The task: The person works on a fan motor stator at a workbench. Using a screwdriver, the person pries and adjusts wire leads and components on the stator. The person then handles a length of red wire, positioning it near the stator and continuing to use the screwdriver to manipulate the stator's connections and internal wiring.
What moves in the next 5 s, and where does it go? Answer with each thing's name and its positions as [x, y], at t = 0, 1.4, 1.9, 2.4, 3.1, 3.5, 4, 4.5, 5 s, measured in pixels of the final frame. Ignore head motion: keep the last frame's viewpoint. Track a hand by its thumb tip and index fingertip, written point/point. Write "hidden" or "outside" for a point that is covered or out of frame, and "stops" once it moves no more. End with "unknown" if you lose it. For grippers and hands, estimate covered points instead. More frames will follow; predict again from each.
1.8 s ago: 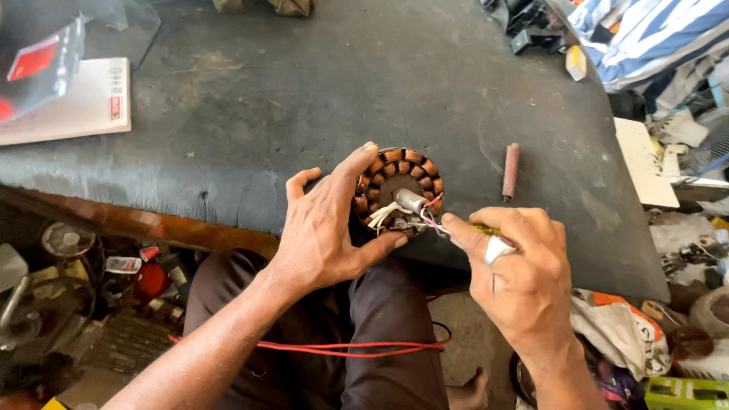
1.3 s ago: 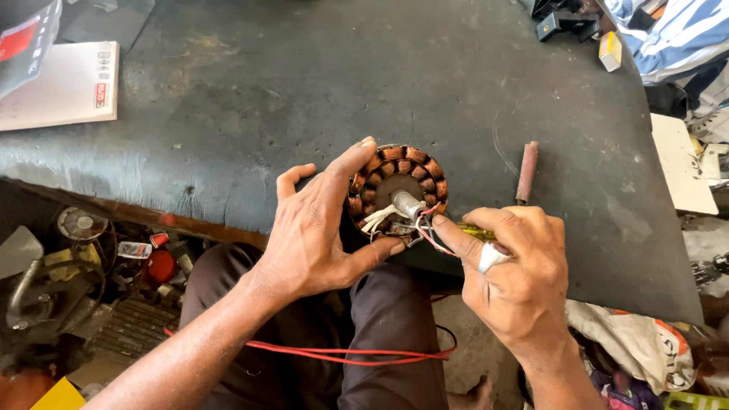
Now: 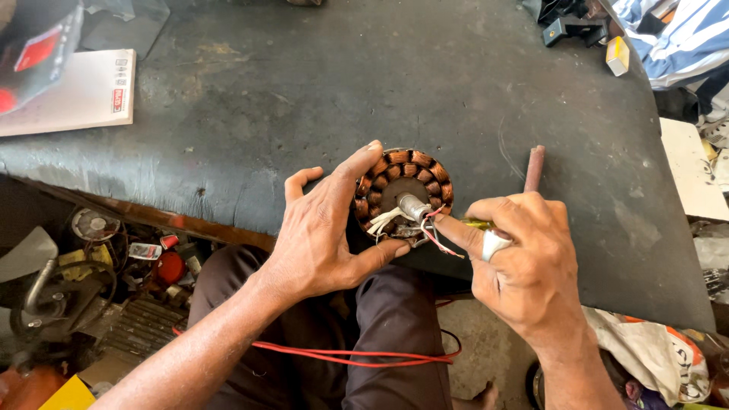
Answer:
yellow-handled screwdriver: [473, 225] [470, 224] [463, 220] [461, 216] [479, 241] [472, 244] stops
left hand: [401, 252]/[370, 146] [401, 250]/[373, 144] [391, 240]/[369, 143] [394, 244]/[374, 149] [402, 260]/[372, 149] [398, 255]/[370, 148] [393, 248]/[369, 146] stops
right hand: [473, 244]/[438, 222] [462, 235]/[436, 220] [472, 239]/[428, 220] [467, 233]/[435, 233] [459, 246]/[450, 235] [456, 251]/[437, 235] [459, 258]/[437, 237] [461, 257]/[436, 234] [451, 255]/[437, 237]

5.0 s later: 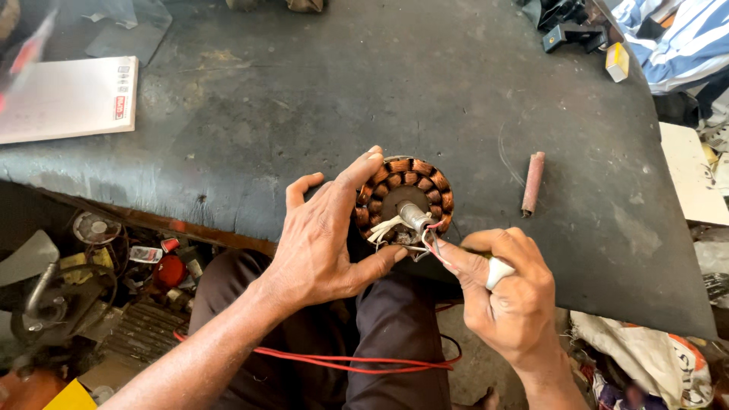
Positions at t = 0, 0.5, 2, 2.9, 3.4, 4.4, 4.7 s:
yellow-handled screwdriver: [469, 251] [448, 256] [436, 256] [431, 250] [431, 243] [421, 250] [449, 246]
left hand: [395, 254]/[370, 154] [397, 255]/[370, 153] [400, 257]/[369, 154] [400, 258]/[395, 219] [399, 255]/[395, 233] [398, 255]/[392, 236] [398, 254]/[389, 209]
right hand: [452, 259]/[437, 242] [451, 263]/[438, 241] [451, 270]/[442, 249] [459, 264]/[435, 241] [463, 245]/[442, 232] [441, 272]/[427, 251] [453, 259]/[459, 239]

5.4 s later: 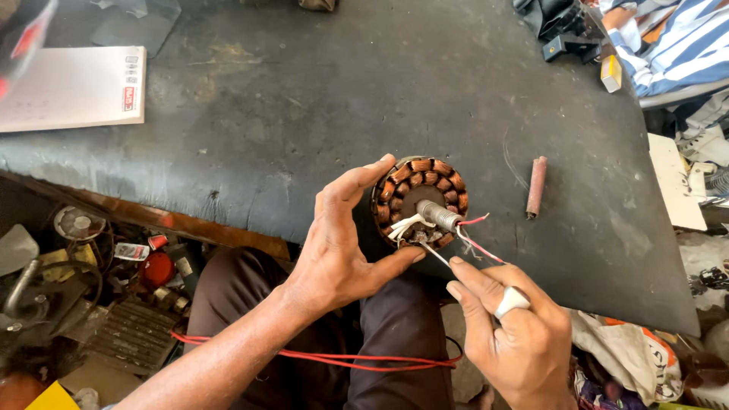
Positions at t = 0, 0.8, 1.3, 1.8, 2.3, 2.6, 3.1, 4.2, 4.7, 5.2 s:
yellow-handled screwdriver: [444, 261] [447, 257] [458, 256] [467, 253] [483, 252] [470, 252] [482, 243] [474, 243] [476, 245] [525, 198]
left hand: [417, 256]/[371, 164] [423, 257]/[368, 199] [425, 251]/[367, 200] [427, 247]/[371, 204] [426, 247]/[371, 201] [425, 244]/[371, 201] [425, 248]/[384, 208] [425, 249]/[383, 205] [424, 250]/[394, 204] [404, 249]/[407, 224]
right hand: [457, 282]/[461, 261] [450, 286]/[449, 264] [448, 288]/[451, 263] [446, 285]/[450, 259] [472, 280]/[479, 254] [456, 279]/[459, 252] [455, 278]/[455, 248] [455, 270]/[455, 246] [466, 272]/[463, 249] [516, 216]/[516, 198]

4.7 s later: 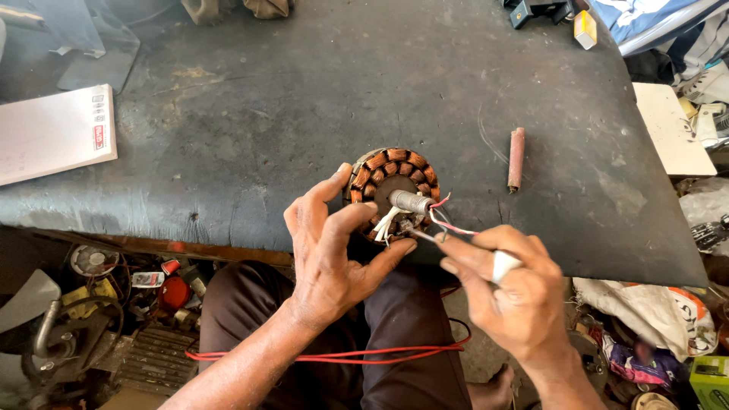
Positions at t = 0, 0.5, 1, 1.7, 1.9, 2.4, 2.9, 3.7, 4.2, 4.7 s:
copper-wound fan motor stator: [393, 195] [382, 197] [386, 193] [379, 192] [377, 193] [373, 193] [372, 192] [373, 192] [372, 191] [364, 203]
yellow-handled screwdriver: [431, 238] [489, 180] [511, 194] [487, 248] stops
reddish-pink tube: [516, 158] [516, 158] [516, 158] [516, 158] [516, 158] [516, 158] [516, 158] [516, 158] [506, 141] [536, 141]
left hand: [407, 246]/[366, 204] [386, 247]/[384, 222] [385, 244]/[380, 222] [382, 239]/[372, 231] [382, 239]/[371, 228] [381, 238]/[373, 229] [377, 239]/[372, 226] [380, 237]/[373, 226] [380, 236]/[372, 224] [375, 261]/[317, 167]
right hand: [451, 262]/[443, 239] [499, 197]/[495, 179] [492, 197]/[505, 174] [405, 227]/[395, 221] [399, 219]/[395, 215] [422, 228]/[432, 207] [401, 244]/[404, 216] [408, 210]/[411, 202] [494, 150]/[507, 123] [537, 137]/[541, 105]

